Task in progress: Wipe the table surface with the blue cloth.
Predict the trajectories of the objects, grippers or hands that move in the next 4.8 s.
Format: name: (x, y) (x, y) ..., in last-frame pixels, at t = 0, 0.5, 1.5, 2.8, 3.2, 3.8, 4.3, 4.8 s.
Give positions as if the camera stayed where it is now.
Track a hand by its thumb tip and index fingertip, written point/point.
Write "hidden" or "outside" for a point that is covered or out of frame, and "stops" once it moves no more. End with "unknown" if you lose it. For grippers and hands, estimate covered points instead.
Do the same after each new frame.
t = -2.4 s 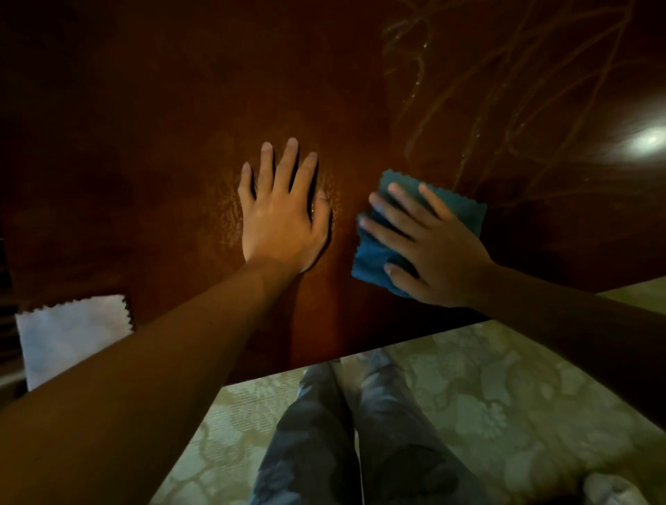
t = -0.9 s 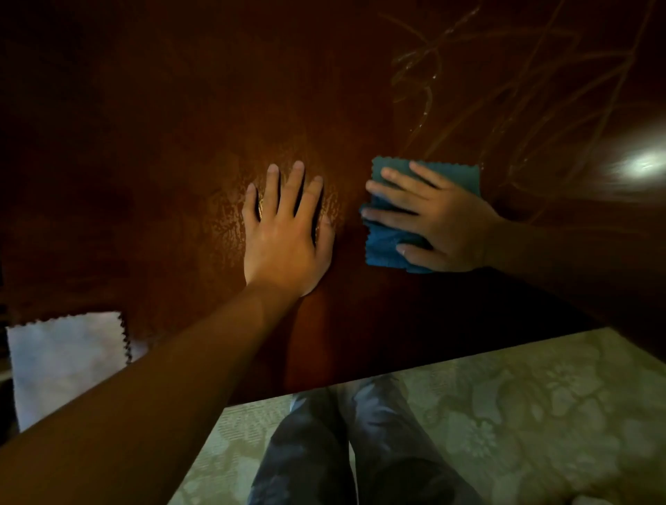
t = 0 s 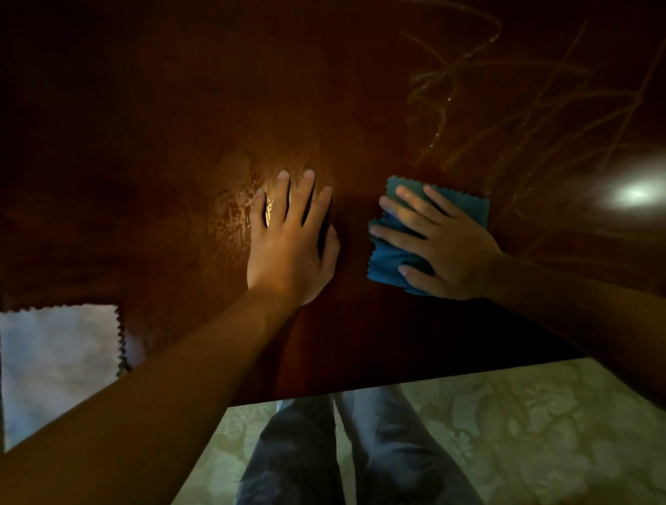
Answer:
blue cloth: (429, 237) (434, 169) (448, 137) (450, 131) (446, 127) (440, 66) (440, 111) (443, 40)
left hand: (330, 226)/(318, 185) (332, 225)/(322, 186) (377, 138)/(363, 100) (377, 134)/(365, 98) (378, 135)/(365, 99) (376, 133)/(365, 98) (377, 133)/(364, 100) (382, 64)/(368, 30)
right hand: (397, 259)/(372, 217) (399, 186)/(383, 142) (416, 160)/(392, 118) (413, 145)/(402, 100) (411, 149)/(390, 108) (408, 87)/(386, 46) (411, 132)/(385, 95) (407, 50)/(392, 8)

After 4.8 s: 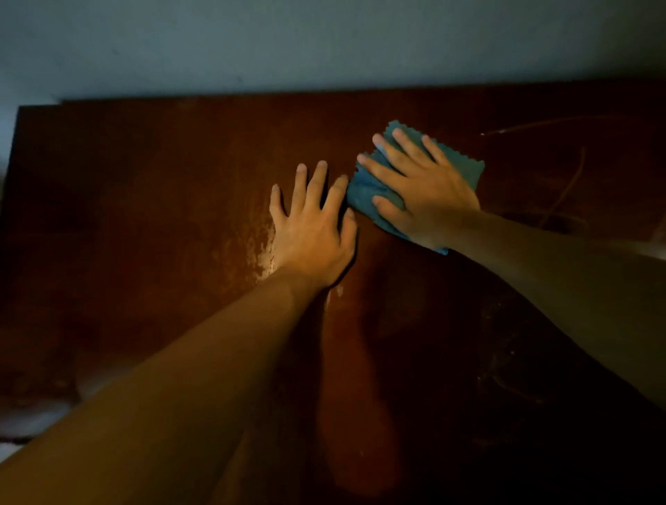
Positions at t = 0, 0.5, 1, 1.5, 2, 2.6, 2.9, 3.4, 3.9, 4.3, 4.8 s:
blue cloth: (415, 185) (419, 212) (413, 139) (425, 188) (455, 139) (460, 192) (486, 140) (468, 239) (483, 172) (480, 277) (490, 297)
left hand: (349, 211)/(339, 175) (350, 211)/(340, 175) (349, 213)/(341, 178) (349, 212)/(339, 176) (348, 210)/(340, 175) (348, 210)/(339, 176) (348, 210)/(339, 175) (349, 210)/(338, 174) (349, 211)/(339, 175) (357, 212)/(339, 172) (397, 283)/(390, 239)
right hand: (376, 196)/(366, 153) (378, 220)/(374, 177) (376, 140)/(378, 99) (385, 191)/(386, 149) (419, 133)/(431, 92) (421, 192)/(427, 150) (448, 131)/(461, 92) (425, 231)/(437, 191) (446, 160)/(458, 123) (439, 266)/(456, 224) (447, 281)/(464, 239)

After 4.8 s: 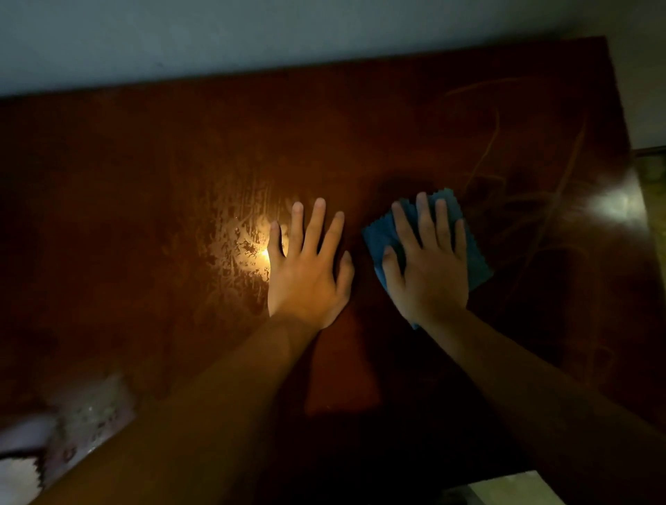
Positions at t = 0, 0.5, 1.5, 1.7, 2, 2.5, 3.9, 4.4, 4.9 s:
blue cloth: (428, 255) (435, 232) (434, 297) (436, 355) (427, 412) (490, 403) (431, 408) (502, 354) (498, 367)
left hand: (345, 253)/(334, 213) (345, 252)/(334, 211) (346, 257)/(338, 216) (378, 285)/(375, 248) (410, 306)/(404, 266) stops
right hand: (390, 246)/(402, 205) (401, 217)/(421, 179) (400, 287)/(415, 246) (397, 345)/(414, 302) (389, 408)/(402, 363) (454, 385)/(472, 342) (392, 405)/(410, 357) (466, 350)/(472, 305) (463, 355)/(479, 313)

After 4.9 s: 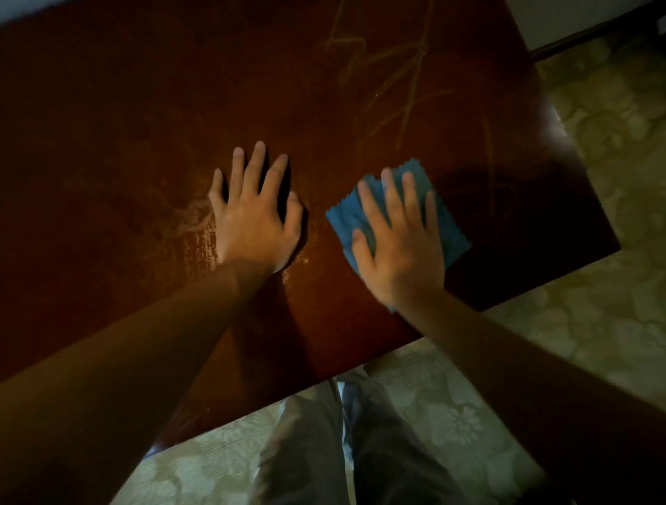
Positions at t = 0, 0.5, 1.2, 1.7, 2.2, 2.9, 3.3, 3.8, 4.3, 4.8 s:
blue cloth: (399, 231) (390, 221) (384, 213) (376, 154) (372, 142) (380, 95) (374, 91) (360, 111) (341, 63) (331, 72)
left hand: (292, 190)/(278, 154) (291, 191)/(276, 153) (291, 190)/(277, 154) (291, 192)/(277, 155) (291, 193)/(277, 159) (274, 101)/(267, 65) (274, 101)/(268, 67) (274, 100)/(266, 66) (276, 103)/(268, 67) (277, 104)/(269, 72)
right hand: (359, 227)/(370, 183) (349, 218)/(360, 170) (345, 202)/(361, 157) (335, 145)/(350, 99) (335, 128)/(352, 89) (343, 78)/(365, 41) (337, 76)/(361, 39) (320, 106)/(338, 63) (303, 54)/(318, 13) (288, 72)/(295, 31)

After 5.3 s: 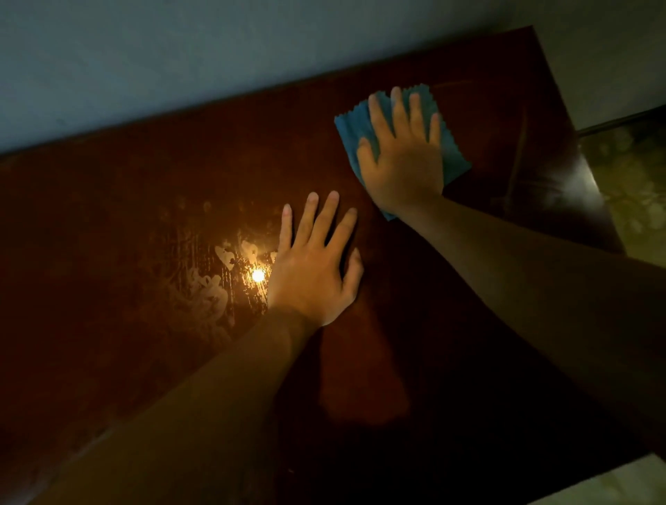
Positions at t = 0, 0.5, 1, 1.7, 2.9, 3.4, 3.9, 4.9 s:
blue cloth: (402, 149) (402, 197) (387, 121) (453, 111) (522, 83) (459, 92) (400, 117) (442, 146)
left hand: (356, 248)/(348, 206) (355, 250)/(346, 210) (356, 249)/(349, 210) (420, 222)/(406, 188) stops
right hand: (368, 140)/(380, 100) (365, 189)/(376, 145) (354, 114)/(365, 69) (420, 103)/(427, 61) (493, 68)/(506, 30) (426, 81)/(441, 41) (368, 114)/(367, 70) (407, 138)/(415, 93)

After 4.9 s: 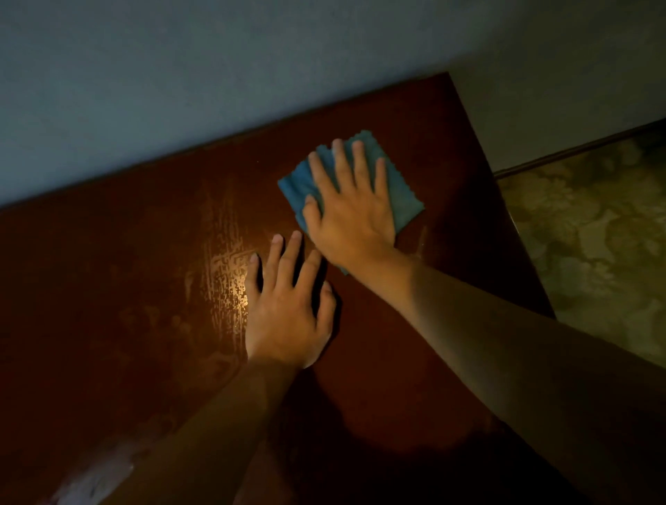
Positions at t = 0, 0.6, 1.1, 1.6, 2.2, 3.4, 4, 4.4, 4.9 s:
blue cloth: (352, 200) (444, 204) (429, 235) (388, 274) (469, 256) (481, 302) (393, 339) (487, 303) (416, 383)
left hand: (323, 281)/(311, 245) (323, 281)/(309, 245) (323, 279)/(308, 244) (324, 281)/(307, 244) (324, 281)/(309, 245) (327, 280)/(310, 244) (332, 285)/(310, 243) (333, 287)/(312, 244) (363, 317)/(354, 271)
right hand: (311, 195)/(320, 149) (408, 197)/(416, 156) (394, 216)/(414, 179) (346, 279)/(345, 233) (432, 241)/(451, 202) (442, 280)/(469, 240) (350, 340)/(357, 290) (446, 286)/(467, 244) (368, 374)/(385, 322)

